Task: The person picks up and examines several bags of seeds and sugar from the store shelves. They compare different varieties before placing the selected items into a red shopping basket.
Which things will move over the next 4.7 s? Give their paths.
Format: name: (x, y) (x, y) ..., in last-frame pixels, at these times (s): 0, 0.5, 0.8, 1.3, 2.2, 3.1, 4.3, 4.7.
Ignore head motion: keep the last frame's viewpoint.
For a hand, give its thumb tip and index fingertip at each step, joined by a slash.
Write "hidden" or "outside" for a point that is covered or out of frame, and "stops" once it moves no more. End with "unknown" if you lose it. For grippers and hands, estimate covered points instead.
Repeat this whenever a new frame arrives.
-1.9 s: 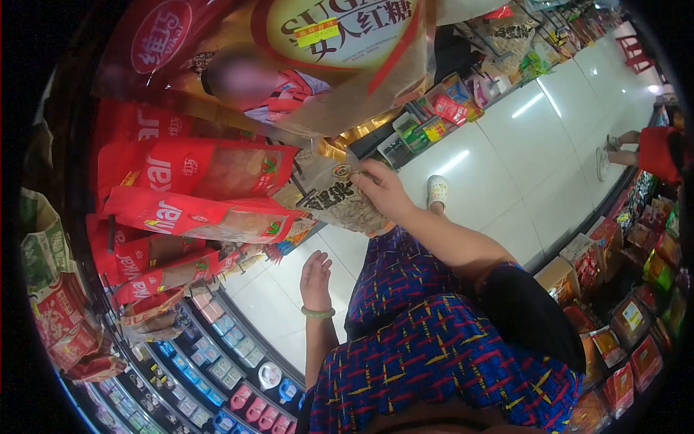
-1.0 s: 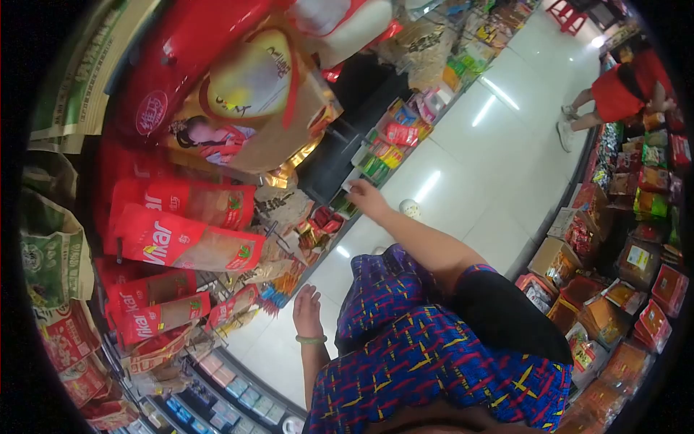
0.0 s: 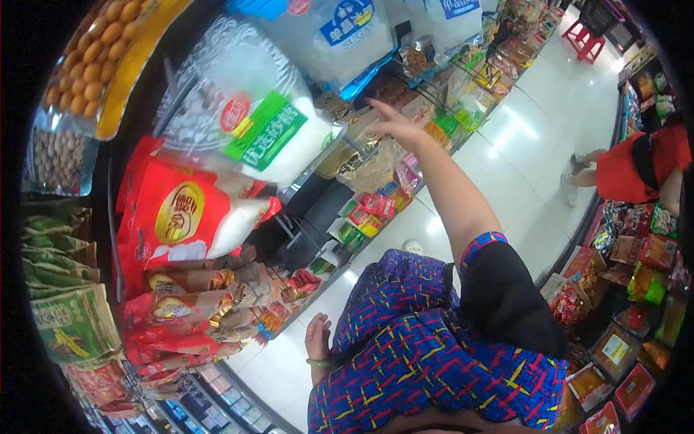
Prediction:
clear bag of seeds with black lettering: hidden (370, 115) (370, 115) (370, 115) (342, 119) (352, 163) (256, 370) (262, 336)
clear bag of seeds with black lettering: (367, 163) (388, 173) (393, 205) (382, 250) (334, 288) (337, 293) (282, 341) (300, 366)
left hand: (317, 321)/(320, 314) (334, 302)/(334, 295) (345, 275)/(333, 260) (348, 268)/(339, 258) (314, 317)/(310, 315) (318, 316)/(313, 315) (290, 370)/(290, 366) (278, 379)/(275, 377)
right hand: (370, 129)/(366, 107) (384, 150)/(381, 142) (408, 169)/(405, 167) (388, 226)/(383, 221) (345, 95)/(343, 86) (377, 149)/(374, 150) (304, 342)/(304, 340) (288, 292)/(289, 291)

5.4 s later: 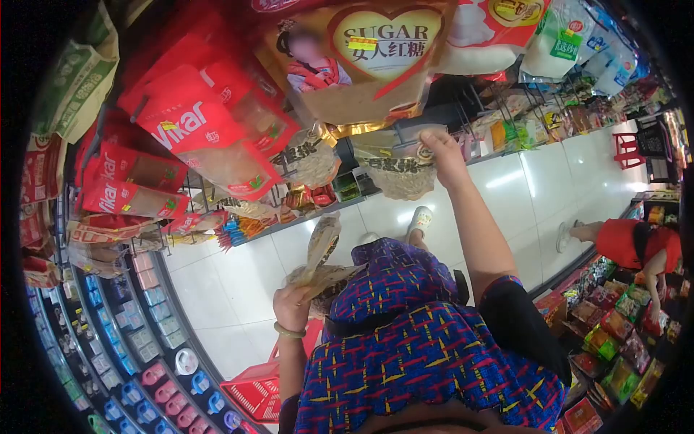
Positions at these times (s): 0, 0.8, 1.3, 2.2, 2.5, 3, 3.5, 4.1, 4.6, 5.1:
clear bag of seeds with black lettering: (397, 165) (435, 115) (458, 84) (458, 84) (458, 84) hidden hidden hidden hidden hidden
clear bag of seeds with black lettering: (322, 243) (396, 202) (433, 184) (438, 148) (446, 144) (421, 103) stops
clear bag of seeds with black lettering: (331, 284) (391, 246) (420, 225) (403, 227) (401, 232) (401, 229) (393, 226) (398, 206) (415, 167) (419, 158)
clear bag of seeds with black lettering: hidden hidden hidden (356, 222) (356, 227) (355, 227) hidden hidden (330, 235) (328, 237)
left hand: (310, 292)/(309, 290) (358, 259)/(359, 252) (380, 231)/(383, 223) (371, 246)/(372, 241) (368, 249)/(371, 243) (370, 249)/(370, 244) (359, 244)/(358, 240) (353, 220)/(347, 217) (319, 233)/(317, 233) (319, 233)/(316, 232)
right hand: (424, 134)/(419, 135) (423, 189)/(404, 167) (431, 185)/(420, 180) (420, 144)/(417, 146) (424, 143)/(420, 149) (403, 105)/(400, 107) (410, 133)/(412, 120) (406, 189)/(401, 187) (421, 153)/(422, 159) (424, 149)/(422, 150)

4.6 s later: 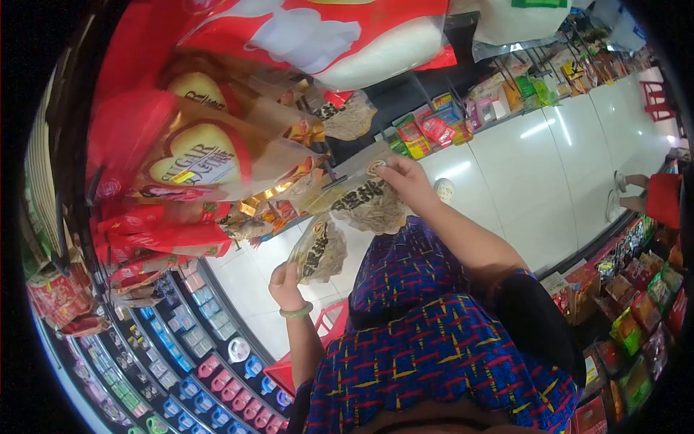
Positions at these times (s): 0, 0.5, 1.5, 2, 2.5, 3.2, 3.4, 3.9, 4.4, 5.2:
clear bag of seeds with black lettering: (362, 197) (366, 186) (353, 123) (353, 123) (353, 123) (353, 123) (353, 123) (353, 123) (353, 123) hidden
clear bag of seeds with black lettering: (319, 250) (319, 250) (334, 241) (355, 214) (360, 198) (359, 198) (355, 182) (357, 151) stops
left hand: (292, 264)/(294, 262) (294, 262)/(294, 259) (310, 253)/(309, 247) (316, 216)/(317, 210) (303, 231)/(303, 222) (304, 233)/(307, 224) (302, 239)/(305, 230) (306, 252)/(310, 243) (364, 233)/(368, 223) (470, 179)/(459, 167)
right hand: (379, 170)/(382, 176) (380, 166)/(380, 165) (377, 153)/(384, 132) (367, 187)/(363, 184) (373, 164)/(374, 162) (374, 168)/(380, 171) (366, 157)/(370, 155) (400, 171)/(404, 162) (515, 200)/(512, 195) (590, 133)/(587, 127)

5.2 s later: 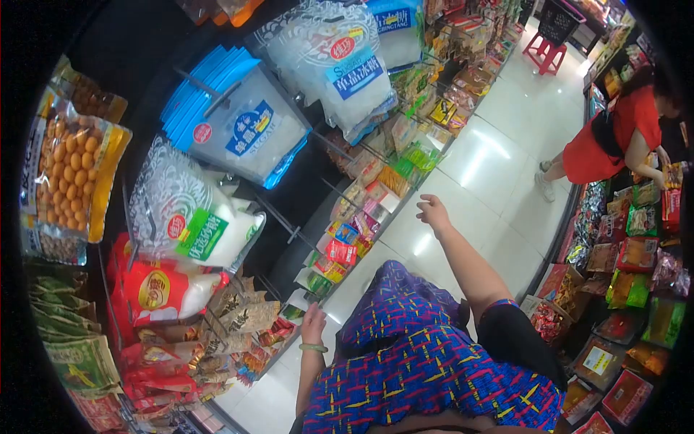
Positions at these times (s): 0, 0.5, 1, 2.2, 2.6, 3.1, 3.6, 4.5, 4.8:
blue bag of peanuts: hidden hidden hidden (278, 301) (259, 323) (255, 329) (247, 321) (231, 306) (231, 306)
left hand: (320, 312)/(316, 303) (350, 349)/(347, 341) (374, 327)/(369, 319) (388, 354)/(385, 351) (384, 382)/(385, 380) (356, 377)/(356, 373) (368, 382)/(364, 378) (341, 366)/(341, 362) (348, 367)/(344, 361)
right hand: (420, 204)/(421, 197) (381, 106)/(385, 90) (382, 100)/(380, 101) (285, 270)/(289, 266) (265, 283)/(266, 276) (266, 288)/(271, 282) (261, 279)/(264, 273) outside outside

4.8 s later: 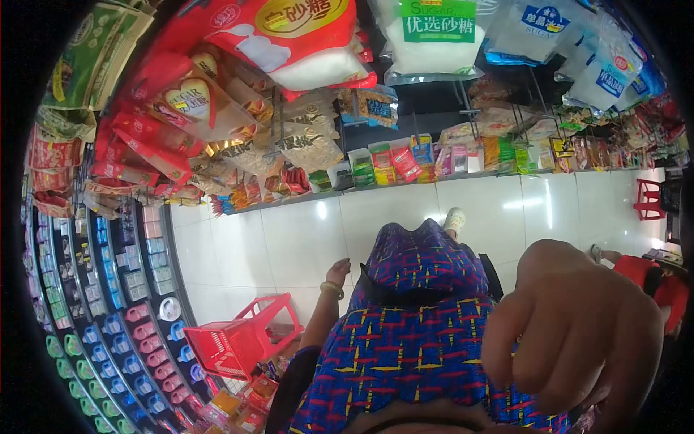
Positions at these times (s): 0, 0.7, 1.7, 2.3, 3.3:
left hand: (347, 265)/(347, 257) (349, 267)/(348, 262) (346, 279)/(345, 273) stops
right hand: (596, 423)/outside outside outside outside outside

